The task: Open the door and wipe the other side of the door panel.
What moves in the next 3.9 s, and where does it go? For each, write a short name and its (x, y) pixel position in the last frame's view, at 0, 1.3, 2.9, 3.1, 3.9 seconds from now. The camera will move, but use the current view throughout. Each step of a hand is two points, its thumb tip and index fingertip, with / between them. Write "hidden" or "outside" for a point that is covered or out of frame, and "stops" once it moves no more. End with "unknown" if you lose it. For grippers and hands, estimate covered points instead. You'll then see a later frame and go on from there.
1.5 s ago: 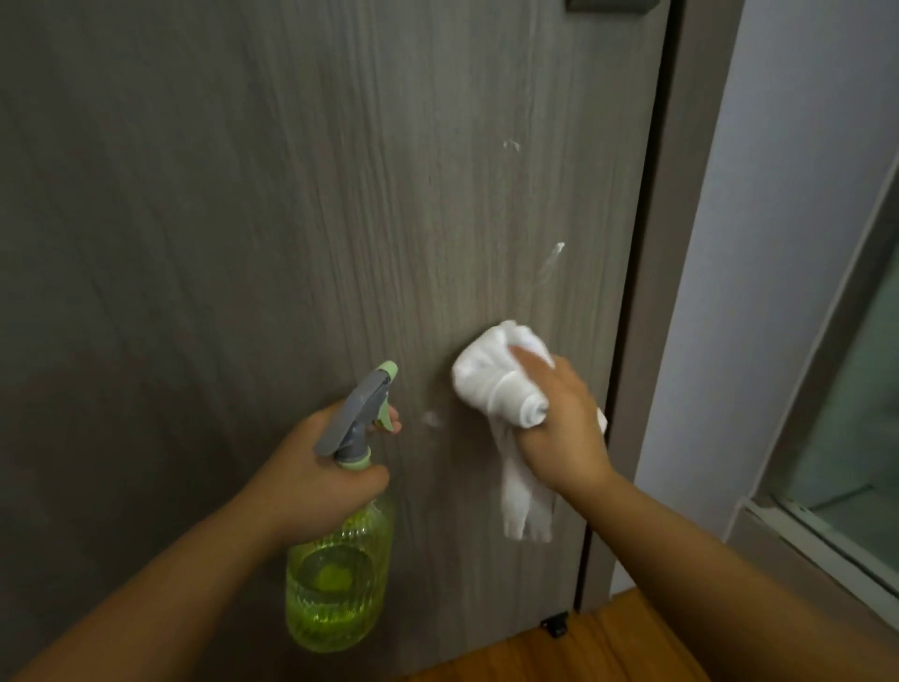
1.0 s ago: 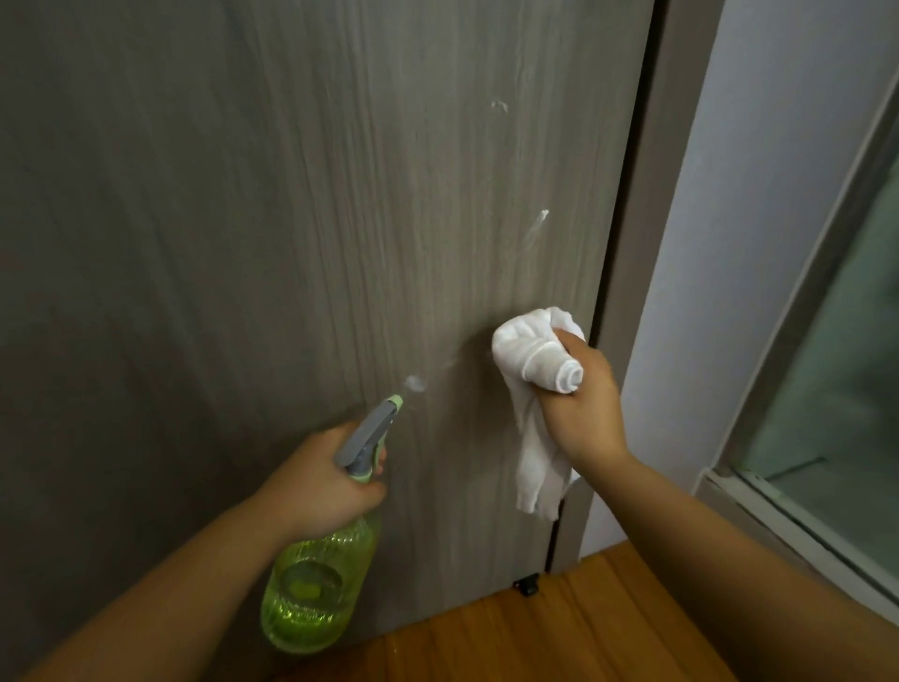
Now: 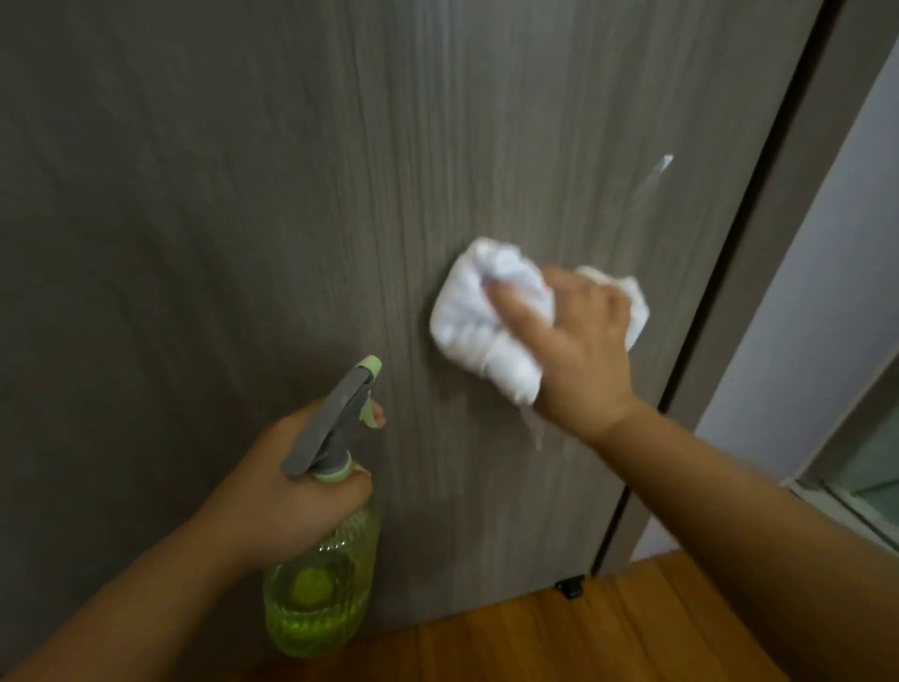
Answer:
green spray bottle: (326, 527) (512, 423) (416, 335) (397, 330) (405, 438)
white towel: (511, 316) (801, 210) (555, 208) (671, 37) (632, 273)
left hand: (370, 474)/(383, 420) (572, 348)/(567, 329) (464, 293)/(430, 206) (459, 275)/(456, 215) (455, 378)/(488, 309)
right hand: (500, 322)/(493, 274) (834, 132)/(836, 111) (536, 216)/(557, 115) outside (645, 223)/(654, 170)

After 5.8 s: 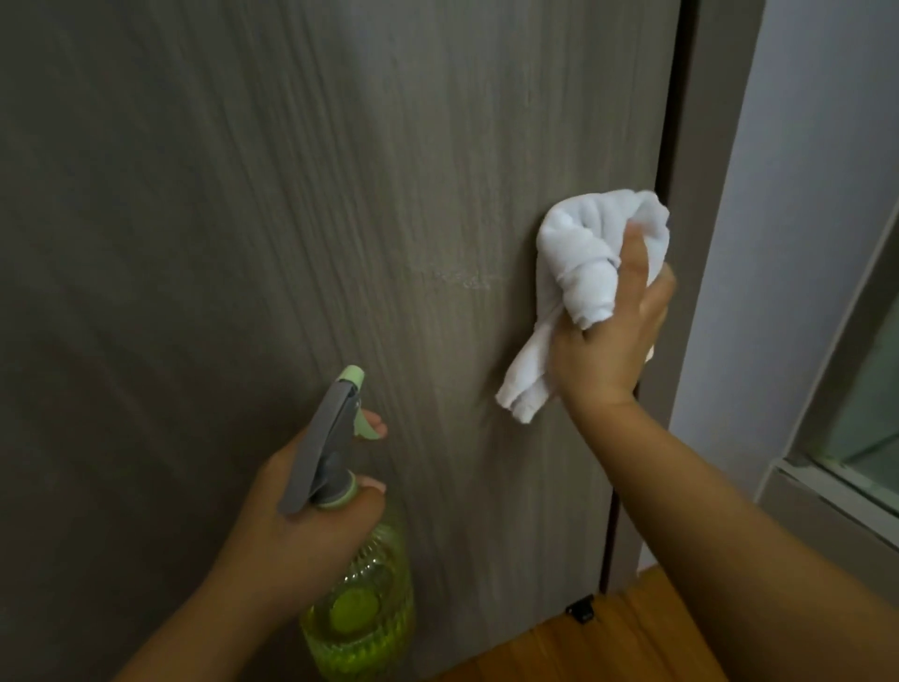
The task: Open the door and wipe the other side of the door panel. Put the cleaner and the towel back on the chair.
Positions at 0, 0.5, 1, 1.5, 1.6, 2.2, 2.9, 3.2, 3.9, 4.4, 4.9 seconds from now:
green spray bottle: (348, 548) (323, 570) (292, 596) (267, 636) (240, 663) outside hidden hidden hidden hidden hidden
white towel: hidden hidden (594, 359) (472, 406) (465, 413) (262, 478) hidden hidden hidden hidden hidden

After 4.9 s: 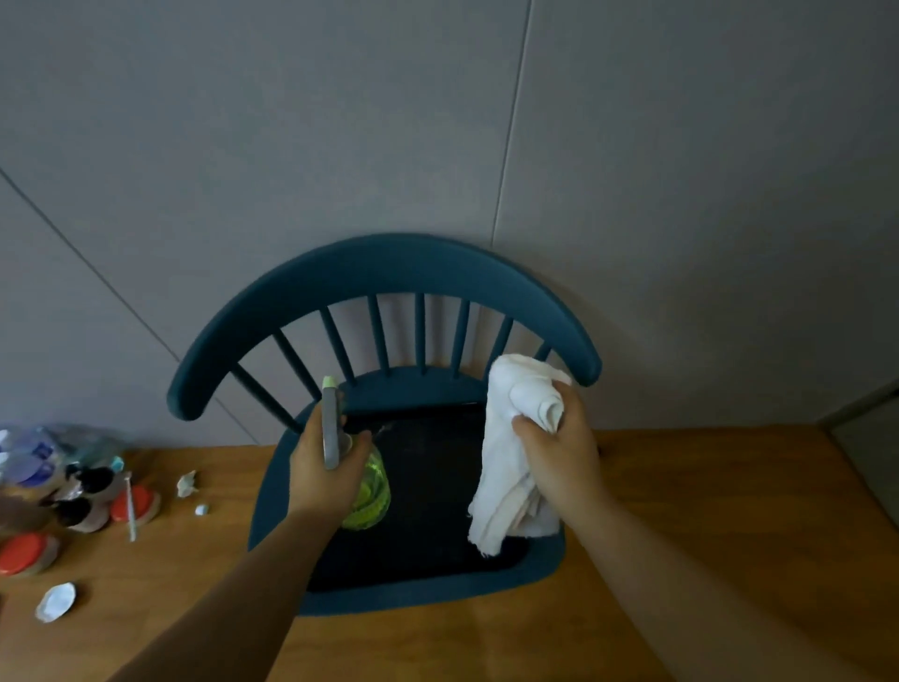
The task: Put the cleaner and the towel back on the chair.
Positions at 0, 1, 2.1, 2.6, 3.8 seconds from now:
white towel: (517, 450) (470, 425) (380, 333) (457, 428) (446, 484)
left hand: (366, 429)/(338, 389) (297, 468)/(276, 417) (310, 287)/(347, 287) (409, 410)/(399, 383) (440, 465)/(416, 429)
right hand: (520, 413)/(537, 373) (469, 390)/(485, 353) (419, 270)/(420, 288) (478, 395)/(491, 384) (452, 460)/(460, 425)

